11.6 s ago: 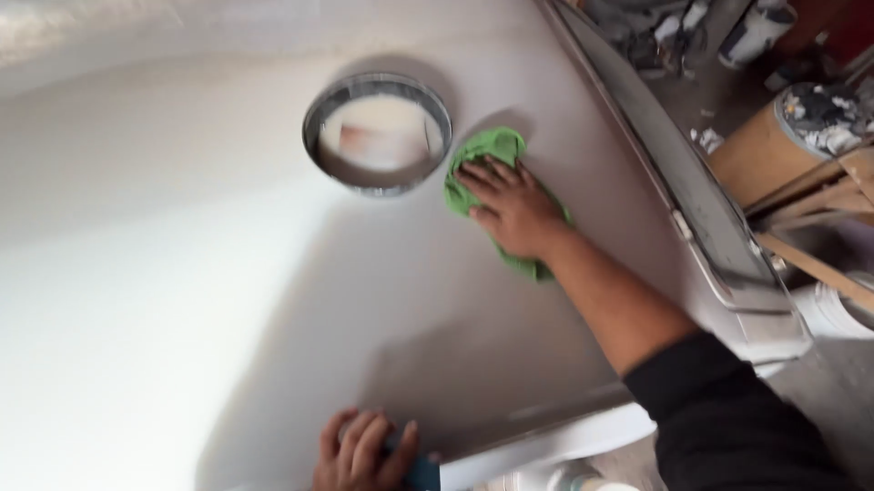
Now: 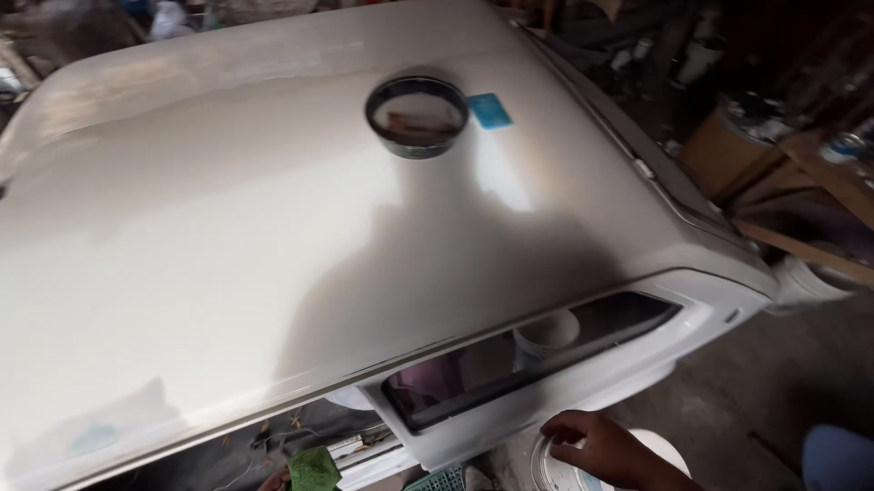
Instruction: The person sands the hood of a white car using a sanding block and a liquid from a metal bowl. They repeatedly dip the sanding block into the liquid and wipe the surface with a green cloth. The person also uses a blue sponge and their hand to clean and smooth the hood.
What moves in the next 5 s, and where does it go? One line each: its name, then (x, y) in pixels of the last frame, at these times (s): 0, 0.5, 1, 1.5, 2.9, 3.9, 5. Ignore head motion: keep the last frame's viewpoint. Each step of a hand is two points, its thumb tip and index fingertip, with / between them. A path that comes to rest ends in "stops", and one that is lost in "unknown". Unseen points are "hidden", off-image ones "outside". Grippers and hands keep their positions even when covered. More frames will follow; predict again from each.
brown and black sanding block: (417, 125) (417, 125) (417, 125) (417, 125) (417, 125) (417, 125) (405, 99)
right hand: (555, 438)/(546, 418) (591, 388)/(594, 364) (567, 247)/(587, 208) (570, 247)/(581, 211) (573, 241)/(580, 214) (477, 149)/(474, 140) (408, 85)/(407, 77)

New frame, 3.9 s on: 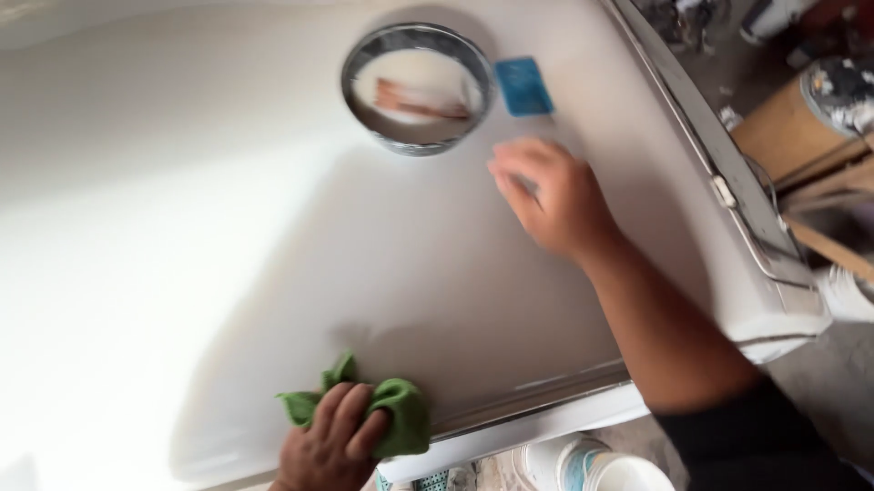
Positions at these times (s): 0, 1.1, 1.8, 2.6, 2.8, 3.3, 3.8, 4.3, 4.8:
green cloth: (366, 409) (344, 420) (362, 407) (365, 393) stops
brown and black sanding block: (419, 102) (404, 71) (395, 102) (409, 75) (401, 90) (382, 103) (395, 74) (394, 93) (401, 90)
left hand: (366, 415)/(366, 406) (358, 450)/(357, 418) (370, 425)/(374, 404) (377, 414)/(381, 396) stops
right hand: (505, 178)/(502, 162) (407, 58)/(406, 43) (387, 121)/(379, 105) (376, 93)/(398, 66) (389, 119)/(382, 79) (363, 123)/(364, 98) (362, 85)/(394, 58) (382, 112)/(385, 101) (392, 117)/(394, 99)

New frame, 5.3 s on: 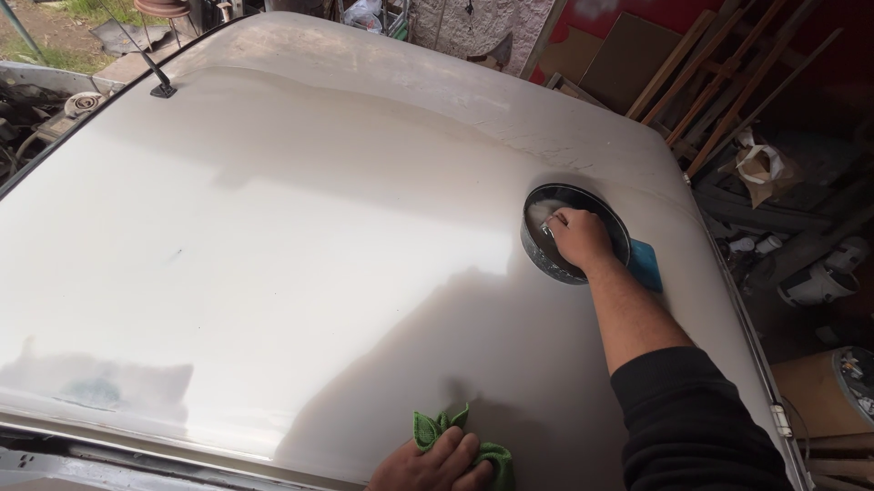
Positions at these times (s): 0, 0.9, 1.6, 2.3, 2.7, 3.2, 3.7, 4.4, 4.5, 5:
green cloth: (464, 447) (466, 446) (468, 450) (467, 450) (467, 458) (461, 469) (461, 467) (465, 470) (468, 461) (462, 462)
brown and black sanding block: (549, 228) (561, 231) (577, 235) (602, 200) (606, 238) (630, 256) (694, 353) (676, 448) (679, 441) (689, 438)
left hand: (466, 471)/(486, 458) (467, 473)/(486, 456) (467, 476)/(486, 459) (468, 480)/(487, 462) (467, 486)/(488, 465) outside/(484, 473) outside/(488, 471) outside/(496, 467) outside/(492, 469) (459, 486)/(486, 461)
right hand: (543, 222)/(551, 223) (558, 213)/(565, 215) (590, 227)/(581, 213) (598, 181)/(617, 173) (642, 240)/(641, 226) (657, 267)/(651, 250) (723, 366)/(732, 356) (617, 452)/(689, 435) (611, 447)/(688, 435) (606, 440)/(692, 434)

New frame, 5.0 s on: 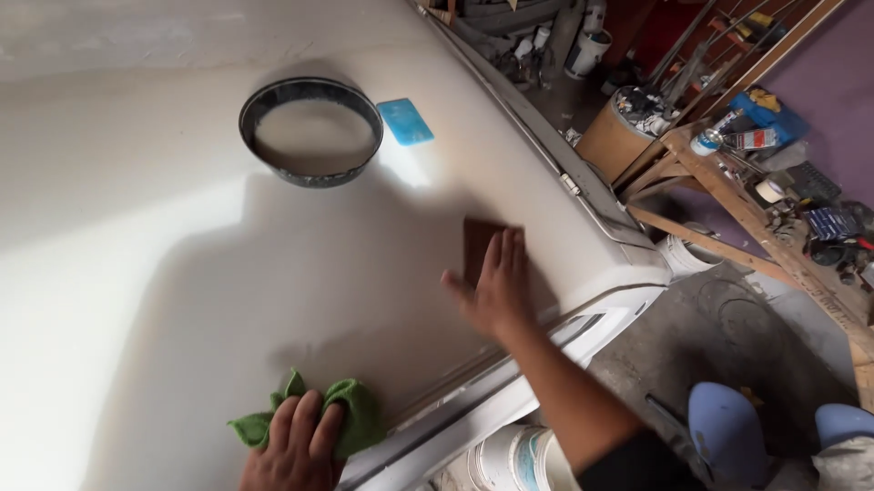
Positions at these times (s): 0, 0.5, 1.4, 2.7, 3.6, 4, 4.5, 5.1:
brown and black sanding block: (489, 251) (485, 281) (499, 272) (499, 268) (494, 296) (510, 256) (507, 282) (496, 292)
right hand: (431, 299)/(493, 244) (437, 324)/(493, 258) (457, 312)/(512, 259) (457, 308)/(509, 255) (452, 312)/(512, 253) (462, 300)/(518, 249) (456, 324)/(509, 265) (463, 340)/(511, 279)

